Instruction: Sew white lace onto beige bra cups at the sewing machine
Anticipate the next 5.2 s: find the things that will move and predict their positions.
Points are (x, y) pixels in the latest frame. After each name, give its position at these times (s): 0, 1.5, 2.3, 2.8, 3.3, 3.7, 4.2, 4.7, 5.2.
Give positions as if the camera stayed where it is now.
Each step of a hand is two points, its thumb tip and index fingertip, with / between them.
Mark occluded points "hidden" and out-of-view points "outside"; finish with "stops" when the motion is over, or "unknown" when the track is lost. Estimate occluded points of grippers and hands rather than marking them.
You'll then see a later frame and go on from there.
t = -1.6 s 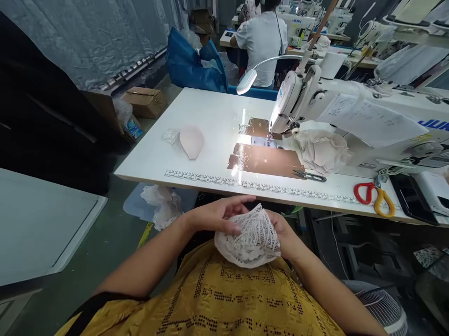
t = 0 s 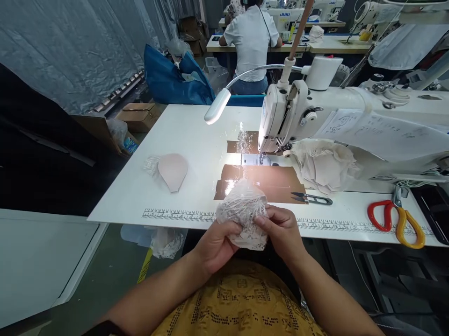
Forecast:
beige bra cup with white lace: (243, 217) (240, 215) (249, 206) (249, 197) (248, 194) (248, 192) (249, 194) (244, 201) (239, 220)
left hand: (245, 231)/(249, 208) (246, 199)/(247, 205) (249, 219)/(252, 198) (233, 212)/(237, 188) (231, 204)/(236, 194) (231, 206)/(234, 196) (232, 205)/(237, 192) (228, 237)/(238, 229) (243, 203)/(241, 207)
right hand: (258, 219)/(259, 227) (253, 203)/(252, 198) (269, 190)/(271, 194) (274, 184)/(278, 182) (270, 181)/(276, 184) (272, 180)/(277, 182) (272, 179)/(276, 181) (267, 180)/(270, 186) (244, 209)/(245, 200)

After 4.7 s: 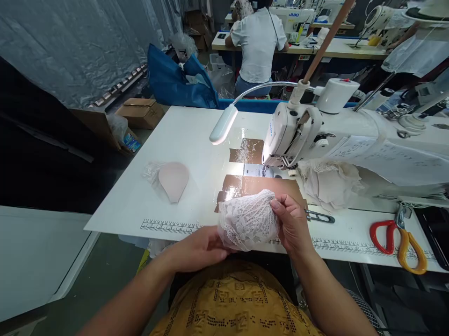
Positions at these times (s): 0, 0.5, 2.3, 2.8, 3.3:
beige bra cup with white lace: (248, 220) (242, 242) hidden hidden (211, 211)
stack of lace bra cups: (332, 185) (332, 185) (324, 179) (313, 182) (308, 196)
left hand: (230, 260)/(241, 249) (247, 224)/(244, 227) unknown
right hand: (272, 201)/(274, 205) (248, 231)/(249, 221) (329, 177)/(329, 163) (304, 179)/(305, 170) (342, 207)/(333, 202)

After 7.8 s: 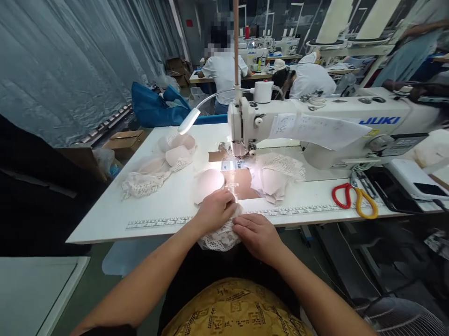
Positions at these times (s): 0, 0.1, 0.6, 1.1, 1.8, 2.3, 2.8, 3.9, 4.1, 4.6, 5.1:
beige bra cup with white lace: (220, 233) (217, 235) (197, 292) (199, 279) (218, 274) (227, 275) hidden (213, 273) stops
red and yellow scissors: (355, 195) (355, 195) (364, 211) (375, 232) (230, 258) (265, 180) (269, 179) (246, 267) stops
left hand: (234, 204)/(230, 210) (232, 202)/(227, 209) (203, 247)/(206, 242) (197, 246)/(201, 250) (224, 262)/(226, 272) (230, 266)/(222, 277) unknown

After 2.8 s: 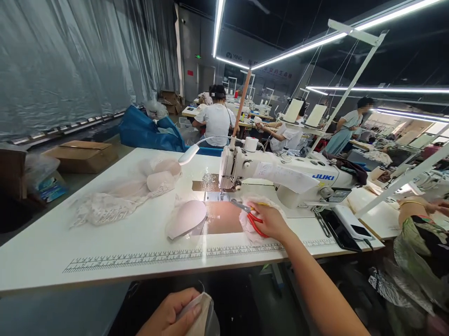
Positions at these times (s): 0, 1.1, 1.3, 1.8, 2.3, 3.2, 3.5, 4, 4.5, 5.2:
beige bra cup with white lace: hidden (185, 331) (184, 331) (185, 331) (184, 330) (161, 325) (134, 277) hidden hidden hidden
beige bra cup with white lace: (187, 218) (187, 218) (187, 218) (187, 218) (187, 218) (187, 218) (192, 218) (189, 267) outside outside
red and yellow scissors: (252, 214) (226, 317) (223, 321) (224, 323) (221, 322) (229, 321) (232, 312) (205, 265) (211, 311) (218, 331)
right hand: (251, 218)/(246, 204) outside/(210, 297) outside/(207, 303) outside/(209, 319) outside/(211, 318) (218, 332)/(213, 308) (221, 324)/(216, 297) (202, 269)/(196, 250) (192, 324)/(195, 291) outside/(201, 321)

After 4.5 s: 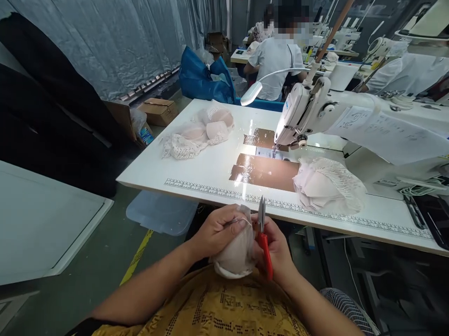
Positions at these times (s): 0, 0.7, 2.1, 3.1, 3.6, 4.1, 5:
beige bra cup with white lace: (234, 245) (226, 248) (441, 190) hidden hidden hidden hidden
red and yellow scissors: (264, 239) (266, 253) (274, 258) hidden hidden hidden (268, 245)
beige bra cup with mesh and lace: hidden hidden hidden hidden (226, 139) (223, 193) (214, 247)
beige bra cup with mesh and lace: hidden hidden hidden hidden hidden (236, 160) (233, 187)
left hand: (244, 222)/(248, 230) (242, 236)/(248, 243) (416, 192)/outside (256, 151)/(252, 146) (224, 137)/(226, 137) (238, 182)/(229, 181) (224, 229)/(231, 223)
right hand: (248, 241)/(249, 221) (255, 261)/(251, 242) (265, 261)/(267, 261) unknown

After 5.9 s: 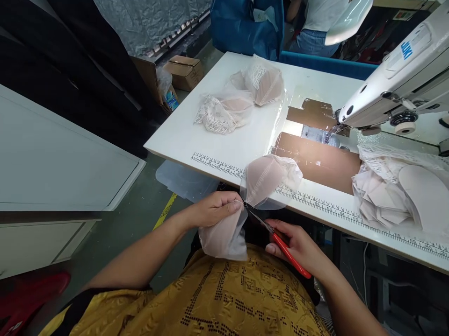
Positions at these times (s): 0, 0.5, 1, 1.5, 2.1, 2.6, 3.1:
red and yellow scissors: (278, 241) (265, 235) (263, 234) (271, 235) (296, 252) (294, 240) (309, 259)
beige bra cup with mesh and lace: (271, 179) (271, 179) (271, 179) (271, 179) (271, 209) (266, 226) (260, 244)
left hand: (242, 206)/(243, 213) (239, 209)/(238, 212) (240, 211)/(237, 214) (240, 207)/(240, 211) (257, 258)/(260, 266) (277, 253)/(284, 259) (263, 235)/(271, 239)
right hand: (266, 247)/(259, 223) (252, 242)/(249, 220) (250, 239)/(247, 221) (256, 233)/(257, 221) (280, 242)/(276, 228) (276, 232)/(275, 209) (293, 261)/(287, 233)

